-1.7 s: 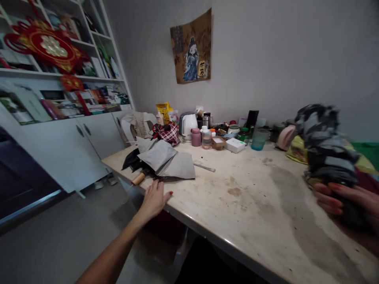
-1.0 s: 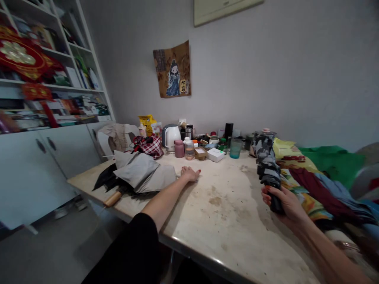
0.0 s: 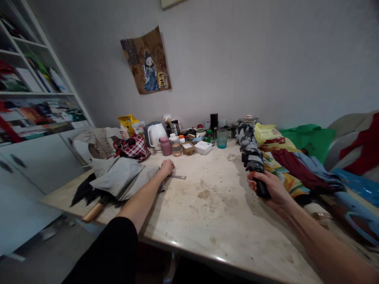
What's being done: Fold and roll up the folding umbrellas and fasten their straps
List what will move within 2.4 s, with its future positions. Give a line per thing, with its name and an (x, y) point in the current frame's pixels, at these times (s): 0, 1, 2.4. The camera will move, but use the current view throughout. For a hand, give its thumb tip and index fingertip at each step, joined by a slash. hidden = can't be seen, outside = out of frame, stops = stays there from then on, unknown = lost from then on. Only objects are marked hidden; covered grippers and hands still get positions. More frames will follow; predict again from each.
grey camouflage umbrella: (252, 156) (251, 155) (220, 152)
left hand: (177, 166)/(174, 166) (221, 176)/(222, 172) (216, 164)/(214, 175)
right hand: (250, 175)/(252, 173) (249, 174)/(253, 173) (235, 187)/(234, 176)

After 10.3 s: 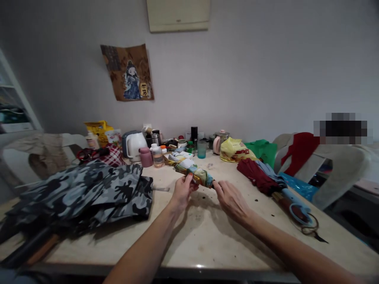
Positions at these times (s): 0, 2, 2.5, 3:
yellow floral umbrella: (192, 171) (206, 157) (192, 154) (220, 137)
left hand: (194, 172)/(195, 178) (200, 179)/(198, 181) (158, 160)/(155, 175) (112, 153)/(109, 157)
right hand: (220, 190)/(213, 185) (225, 178)/(228, 183) (229, 174)/(230, 177) (233, 166)/(232, 174)

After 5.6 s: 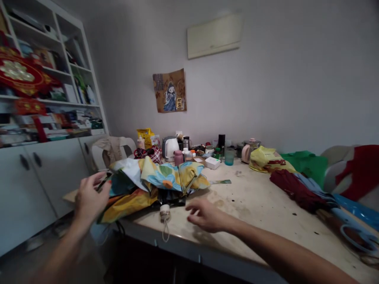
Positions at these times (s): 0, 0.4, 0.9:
left hand: (111, 182)/(107, 178) (207, 201)/(209, 200) (249, 202)/(250, 203)
right hand: (189, 218)/(185, 213) (310, 208)/(319, 211) (307, 211)/(316, 213)

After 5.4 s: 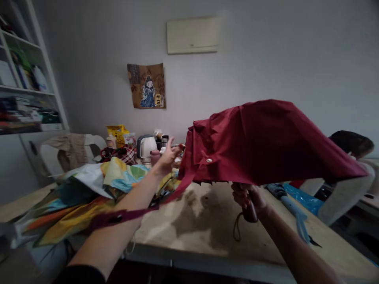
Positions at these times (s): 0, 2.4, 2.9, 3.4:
maroon umbrella: (255, 146) (140, 154) (148, 174) (148, 174)
left hand: (184, 145)/(181, 138) (57, 141)/(38, 140) (140, 178)/(134, 176) (234, 206)/(233, 203)
right hand: (242, 186)/(245, 194) (138, 171)/(141, 177) (194, 200)/(194, 200) unknown

